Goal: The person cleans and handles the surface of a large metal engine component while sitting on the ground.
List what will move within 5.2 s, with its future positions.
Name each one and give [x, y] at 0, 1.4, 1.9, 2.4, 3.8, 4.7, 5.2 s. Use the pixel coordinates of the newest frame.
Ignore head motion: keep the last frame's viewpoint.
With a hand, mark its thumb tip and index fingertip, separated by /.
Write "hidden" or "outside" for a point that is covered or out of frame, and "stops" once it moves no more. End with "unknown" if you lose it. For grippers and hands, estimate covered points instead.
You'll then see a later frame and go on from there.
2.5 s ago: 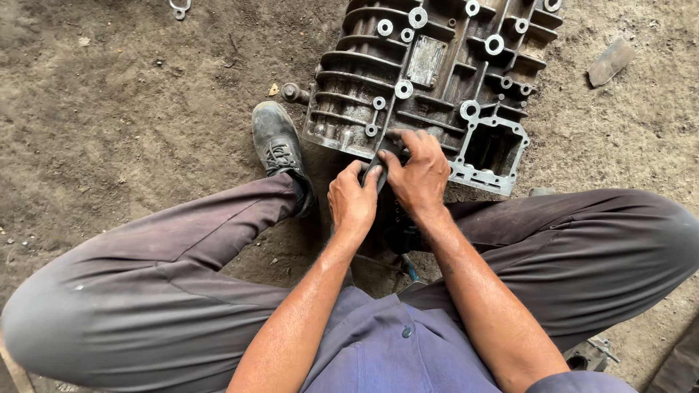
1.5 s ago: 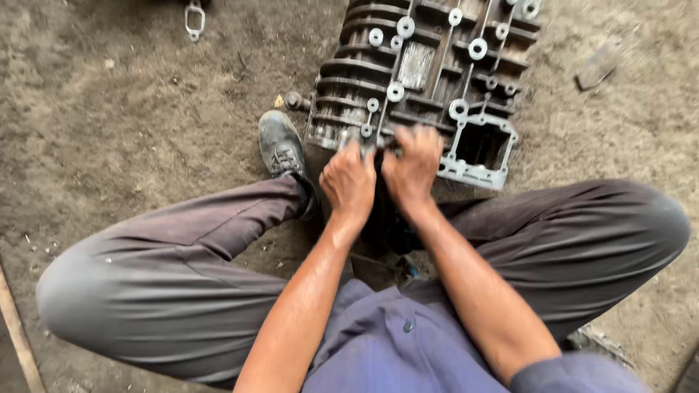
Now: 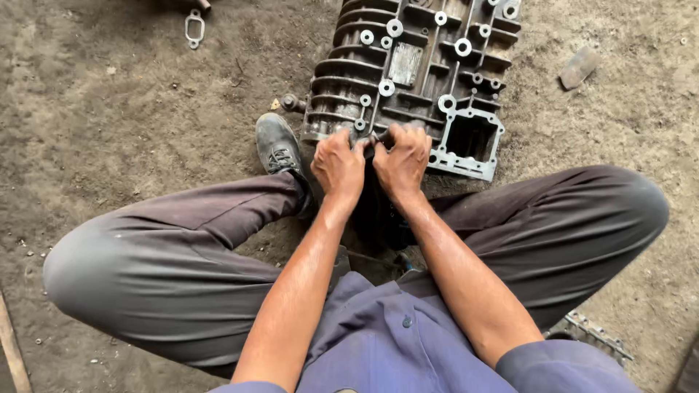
dark strip of sandpaper: [375, 141] [382, 127] [383, 146] [381, 153] [384, 149] [380, 145] [387, 142]
left hand: [361, 143]/[349, 143] [364, 127]/[351, 126] [375, 148]/[363, 145] [372, 151]/[359, 147] [376, 146]/[360, 140] [370, 144]/[356, 135] [376, 140]/[365, 139]
right hand: [378, 141]/[388, 139] [399, 132]/[404, 130] [386, 145]/[397, 150] [379, 153]/[392, 157] [383, 147]/[397, 143] [379, 144]/[393, 145] [385, 142]/[398, 143]

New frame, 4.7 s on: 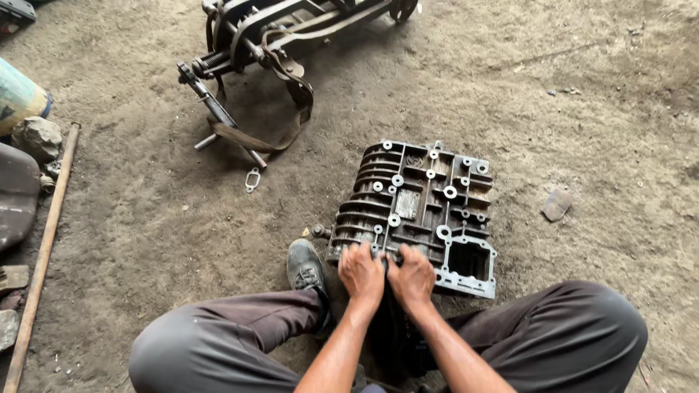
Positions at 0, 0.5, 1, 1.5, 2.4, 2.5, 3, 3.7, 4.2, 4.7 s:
dark strip of sandpaper: [389, 255] [395, 253] [392, 260] [392, 253] [395, 236] [404, 229] [412, 224] [410, 238] [413, 246] [416, 250]
left hand: [381, 255]/[369, 248] [386, 251]/[377, 250] [386, 261]/[375, 257] [384, 254]/[374, 249] [380, 236]/[362, 236] [373, 229]/[358, 232] [397, 287]/[387, 251] [385, 288]/[369, 250] [378, 297]/[370, 259] [370, 271]/[365, 258]
right hand: [388, 255]/[401, 256] [393, 253]/[404, 254] [393, 261]/[406, 251] [391, 252]/[403, 250] [404, 236]/[408, 241] [416, 230]/[420, 236] [423, 234]/[426, 230] [414, 248]/[415, 245] [418, 254]/[419, 246] [419, 251]/[421, 249]

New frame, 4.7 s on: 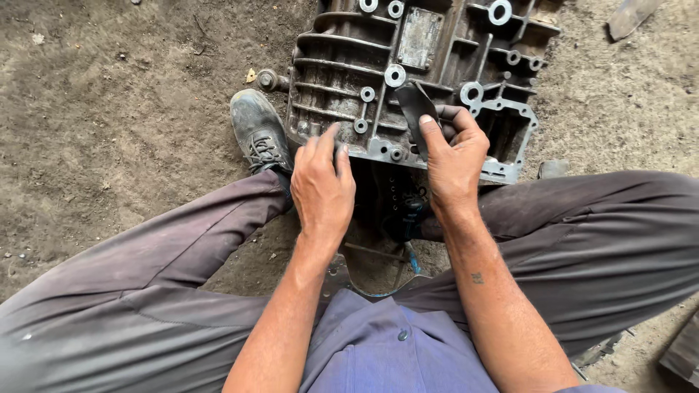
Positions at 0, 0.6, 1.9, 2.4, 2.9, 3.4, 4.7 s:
dark strip of sandpaper: [417, 112] [410, 133] [402, 139] [400, 122] [396, 123] [407, 119] [400, 119]
left hand: [342, 148]/[334, 125] [380, 152]/[363, 107] [376, 136]/[355, 89] [369, 138]/[343, 84] [370, 143]/[342, 82] stops
right hand: [423, 117]/[427, 111] [411, 135]/[415, 134] [396, 135]/[402, 138] [396, 121]/[398, 119] [389, 124]/[393, 121] [393, 122]/[403, 120] [398, 127]/[401, 117]

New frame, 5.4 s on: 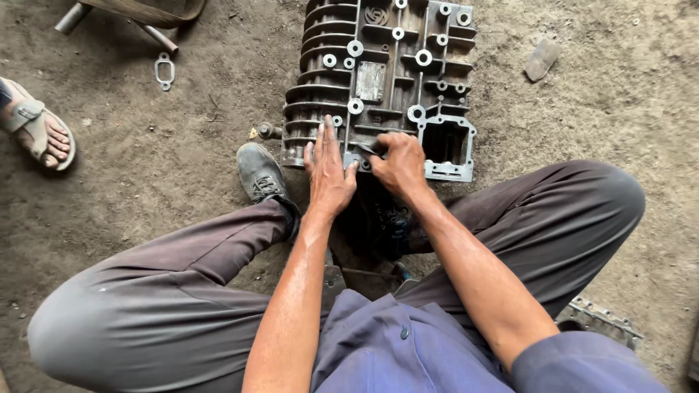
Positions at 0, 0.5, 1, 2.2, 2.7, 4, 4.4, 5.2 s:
dark strip of sandpaper: [374, 151] [380, 157] [379, 150] [379, 149] [385, 146] [406, 139] [394, 153] [390, 158]
right hand: [370, 155]/[376, 151] [374, 159]/[379, 161] [370, 150]/[379, 155] [375, 151]/[381, 151] [383, 144]/[384, 141] [399, 144]/[399, 135] [388, 154]/[392, 151] [385, 157]/[384, 156]

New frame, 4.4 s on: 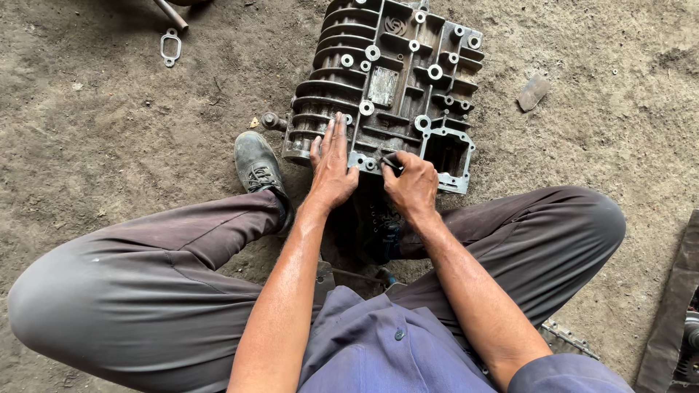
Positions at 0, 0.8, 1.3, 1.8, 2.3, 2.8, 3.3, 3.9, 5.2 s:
dark strip of sandpaper: [392, 163] [388, 166] [384, 179] [384, 178] [385, 175] [387, 174] [383, 186] [392, 185] [392, 171]
left hand: [354, 171]/[338, 116] [352, 169]/[341, 116] [354, 168]/[342, 116] [353, 170]/[342, 117] [354, 170]/[343, 117] [354, 170]/[342, 116] [354, 170]/[343, 118] [364, 174]/[341, 119] [360, 156]/[339, 114]

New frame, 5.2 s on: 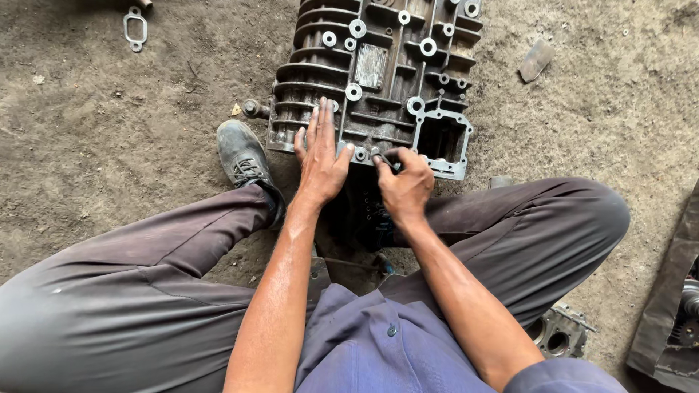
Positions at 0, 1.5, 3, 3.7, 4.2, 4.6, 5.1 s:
dark strip of sandpaper: [387, 162] [384, 153] [379, 163] [377, 154] [378, 145] [376, 134] [381, 161]
left hand: [351, 147]/[325, 101] [296, 94]/[278, 80] [286, 86]/[271, 74] [286, 86]/[273, 75] [286, 87]/[272, 76] [285, 89]/[272, 76] [285, 83]/[271, 69]
right hand: [379, 159]/[385, 161] [370, 149]/[387, 157] [365, 156]/[377, 165] [366, 154]/[376, 156] [372, 148]/[381, 153] [372, 136]/[379, 142] [369, 155]/[379, 165]

